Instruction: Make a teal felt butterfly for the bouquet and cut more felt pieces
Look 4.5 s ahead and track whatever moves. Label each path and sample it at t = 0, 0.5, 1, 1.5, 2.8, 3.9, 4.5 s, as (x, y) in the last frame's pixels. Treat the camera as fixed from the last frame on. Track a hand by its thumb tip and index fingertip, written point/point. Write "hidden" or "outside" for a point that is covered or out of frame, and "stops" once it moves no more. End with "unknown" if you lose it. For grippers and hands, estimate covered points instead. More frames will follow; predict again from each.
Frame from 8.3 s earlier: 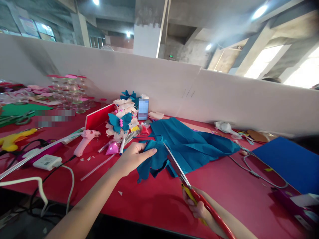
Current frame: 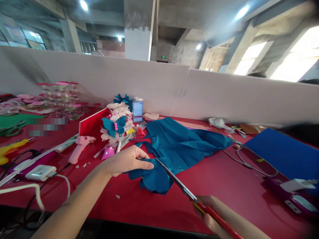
red and yellow scissors: (193, 199) (191, 196) (192, 165) (183, 157) stops
teal felt butterfly cutout: (152, 175) (153, 177) (151, 165) (146, 156) (148, 188) (135, 175) (127, 176)
left hand: (157, 167)/(150, 173) (157, 169)/(153, 174) (150, 161)/(151, 158) (144, 162)/(140, 147) (144, 190)/(135, 172) (135, 170)/(134, 167) (126, 174)/(125, 169)
right hand: (200, 213)/(195, 212) (195, 208)/(192, 209) (186, 171)/(197, 177) (185, 160)/(190, 161) (162, 181)/(159, 179) (158, 192)/(151, 183) unknown

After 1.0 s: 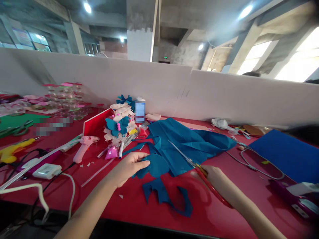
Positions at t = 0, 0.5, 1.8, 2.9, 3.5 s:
red and yellow scissors: (195, 166) (186, 158) (188, 160) stops
teal felt butterfly cutout: (154, 165) (149, 157) (153, 188) (139, 175) (130, 177)
left hand: (153, 161)/(155, 159) (147, 162)/(143, 147) (149, 190)/(141, 172) (139, 171)/(137, 167) (130, 174)/(128, 169)
right hand: (189, 172)/(200, 179) (188, 161)/(193, 162) (166, 181)/(163, 180) (161, 193)/(154, 184) unknown

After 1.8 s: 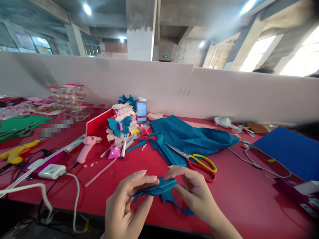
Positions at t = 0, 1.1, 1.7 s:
teal felt butterfly cutout: (157, 188) (142, 174) (133, 176)
jagged teal felt offcut: (174, 202) (167, 195) hidden
left hand: (153, 189)/(144, 171) (142, 170)/(140, 167) (133, 173)/(131, 169)
right hand: (170, 181)/(167, 179) (165, 192)/(157, 183) unknown

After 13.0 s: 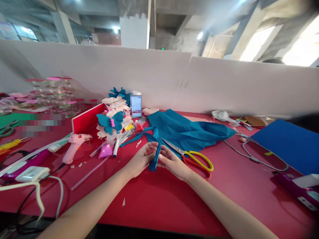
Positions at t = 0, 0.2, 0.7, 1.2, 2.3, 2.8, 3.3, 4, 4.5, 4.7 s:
teal felt butterfly cutout: (155, 157) (155, 152) (154, 153) (156, 148) (156, 147) (158, 149) (157, 153) (157, 153) (151, 147) (152, 147)
left hand: (160, 152)/(157, 144) (156, 148)/(152, 142) (156, 151)/(153, 145) (156, 149)/(158, 147) (156, 150)/(156, 147) (160, 156)/(158, 150) (159, 153)/(158, 148) (158, 154)/(157, 148) (153, 149)/(149, 139) (152, 148)/(150, 136)
right hand: (158, 154)/(155, 146) (160, 157)/(156, 147) (160, 156)/(159, 144) (164, 149)/(161, 152) (164, 151)/(163, 146) (165, 149)/(166, 152) (165, 149)/(163, 155) (165, 149)/(165, 153) (194, 164)/(192, 157) (196, 167)/(192, 160)

